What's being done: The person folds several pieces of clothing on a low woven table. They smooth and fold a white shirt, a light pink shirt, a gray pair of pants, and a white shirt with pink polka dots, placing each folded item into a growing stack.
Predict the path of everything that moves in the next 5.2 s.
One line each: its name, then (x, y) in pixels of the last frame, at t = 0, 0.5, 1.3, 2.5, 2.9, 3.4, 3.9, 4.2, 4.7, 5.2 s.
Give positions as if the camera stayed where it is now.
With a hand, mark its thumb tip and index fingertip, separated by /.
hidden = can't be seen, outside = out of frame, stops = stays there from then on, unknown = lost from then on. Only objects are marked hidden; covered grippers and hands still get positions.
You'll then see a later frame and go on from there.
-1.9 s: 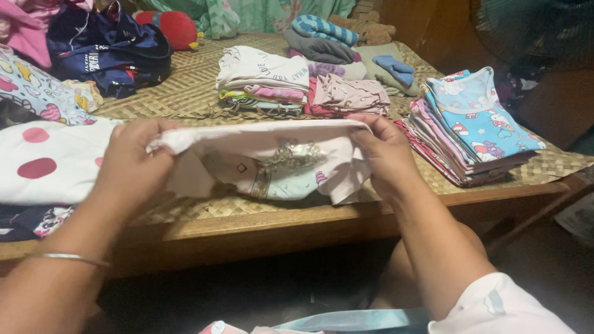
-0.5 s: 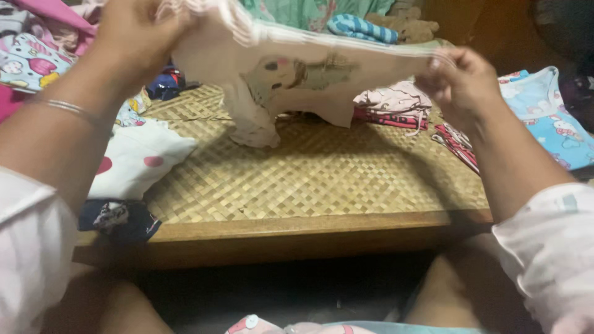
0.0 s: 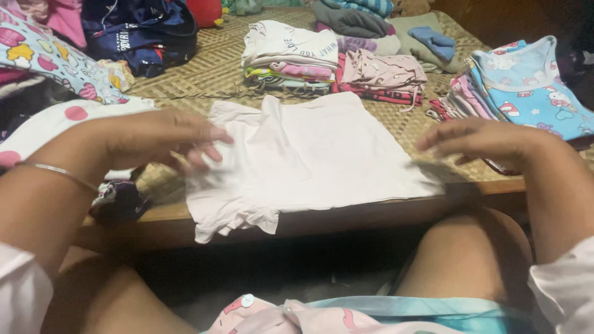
light pink shirt with sequin print: (306, 160) (293, 164) (291, 151) (296, 143) (302, 145) (299, 144) (296, 139) (295, 137) (287, 140) (285, 149)
left hand: (217, 133)/(226, 144) (222, 105)/(211, 116) (271, 137)/(259, 109) (210, 204)/(204, 182) (206, 192)/(197, 182) (207, 149)/(191, 135) (186, 162)/(208, 141) (190, 163)/(207, 146) (193, 172)/(200, 149) (218, 109)/(228, 97)
right hand: (427, 153)/(419, 146) (359, 95)/(359, 86) (304, 142)/(310, 118) (379, 203)/(379, 183) (429, 186)/(421, 178) (399, 141)/(398, 139) (398, 149)/(392, 138) (396, 151)/(393, 133) (392, 156)/(391, 142) (346, 120)/(345, 108)

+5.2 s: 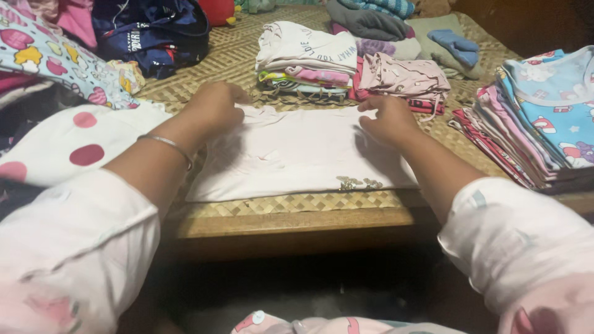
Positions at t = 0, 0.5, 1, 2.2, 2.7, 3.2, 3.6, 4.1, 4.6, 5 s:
light pink shirt with sequin print: (302, 153) (303, 152) (311, 153) (310, 153) (308, 155) (310, 155) (313, 154) (316, 153) (317, 153) (292, 157)
left hand: (236, 111)/(245, 99) (235, 111)/(221, 112) (231, 108)/(226, 85) (256, 149)/(239, 131) (269, 166)/(252, 135) (268, 165)/(250, 136) (268, 164)/(246, 130) (268, 162)/(248, 131) (303, 172)/(287, 138) (239, 114)/(251, 120)
right hand: (365, 124)/(365, 111) (369, 116)/(352, 91) (383, 127)/(385, 111) (350, 138)/(368, 117) (322, 119)/(341, 87) (348, 142)/(360, 121) (385, 131)/(409, 119) (402, 127)/(415, 120) (381, 101)/(372, 80) (287, 101)/(278, 66)

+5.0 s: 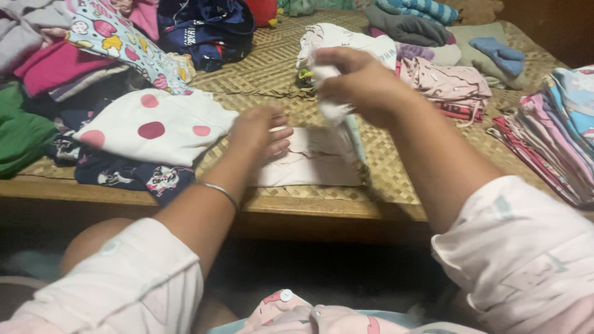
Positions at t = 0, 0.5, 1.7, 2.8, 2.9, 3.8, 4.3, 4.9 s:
light pink shirt with sequin print: (320, 148) (282, 145) (298, 162) (293, 155) (296, 151) (317, 132) (349, 123) (333, 152)
left hand: (272, 103)/(281, 110) (246, 112)/(246, 102) (297, 135)/(292, 103) (313, 183)/(282, 133) (326, 201)/(302, 137) (285, 165)/(303, 134) (292, 101)/(292, 92) (318, 108)/(322, 87)
right hand: (321, 93)/(314, 58) (351, 126)/(352, 115) (338, 113)/(328, 102) (357, 169)/(342, 156) (352, 160)/(342, 152) (372, 104)/(367, 104) (408, 91)/(396, 96) (373, 104)/(365, 94)

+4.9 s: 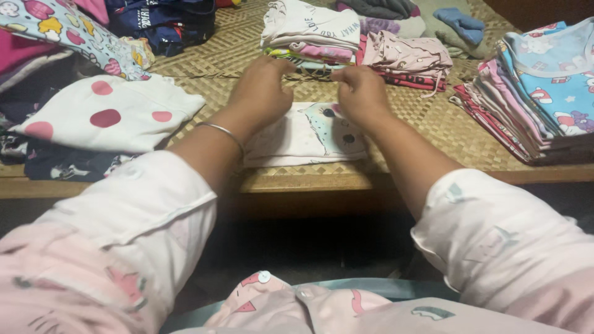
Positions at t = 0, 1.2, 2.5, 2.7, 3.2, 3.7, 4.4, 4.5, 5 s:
light pink shirt with sequin print: (306, 135) (297, 135) (320, 10) (315, 22) stops
left hand: (287, 90)/(290, 68) (262, 130)/(230, 125) (293, 14)/outside (283, 23)/(279, 18) (280, 108)/(279, 95) (273, 153)/(271, 131) (154, 125)/(143, 104) (151, 127)/(141, 108) (128, 123)/(99, 93)
right hand: (343, 84)/(335, 74) (348, 132)/(368, 122) (369, 9)/(375, 8) (355, 37)/(358, 21) (341, 102)/(340, 91) (336, 130)/(338, 113) (189, 123)/(181, 104) (170, 114)/(161, 93) (137, 69)/(134, 61)

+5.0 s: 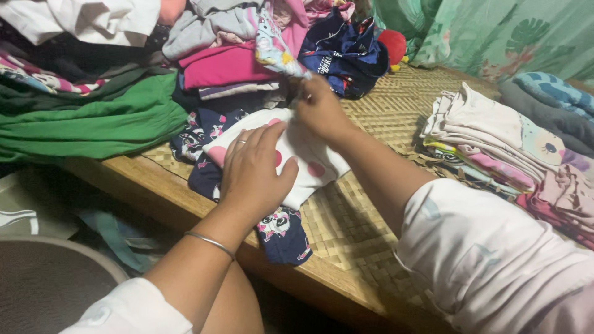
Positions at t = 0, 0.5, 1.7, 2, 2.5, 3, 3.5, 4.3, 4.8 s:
gray pants with pink stripe: (212, 28) (212, 28) (234, 4) (294, 31) (508, 253) (551, 268) (574, 263) (500, 245) (472, 238)
light blue garment with colorful cartoon print: (278, 54) (343, 110) stops
left hand: (292, 159)/(280, 125) (298, 159)/(292, 142) (218, 29)/(213, 25) (380, 38)/(369, 33) (404, 166)/(402, 152) (432, 186)/(419, 181) (400, 183)/(366, 171) (325, 110)/(313, 87) (329, 110)/(329, 97)
right hand: (301, 103)/(301, 94) (326, 149)/(328, 141) (338, 161)/(346, 140) (442, 125)/(423, 131) (581, 259)/outside (454, 234)/(478, 191) outside outside outside/(566, 226)

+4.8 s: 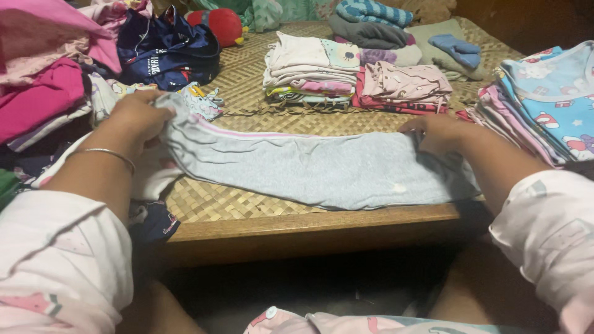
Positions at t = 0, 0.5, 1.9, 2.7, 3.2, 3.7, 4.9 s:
gray pants with pink stripe: (320, 167) (283, 107) (326, 170) (319, 191) (330, 194) (333, 183) (363, 167)
left hand: (173, 113)/(171, 101) (116, 74)/(111, 65) (143, 144)/(119, 118) (211, 115)/(210, 104) (212, 118)/(219, 100) (184, 77)/(182, 72) (230, 80)/(238, 89)
right hand: (427, 148)/(400, 128) (436, 88)/(431, 79) (462, 165)/(467, 151) (426, 126)/(427, 127) (437, 128)/(447, 120) (442, 127)/(451, 111) (502, 85)/(513, 82)

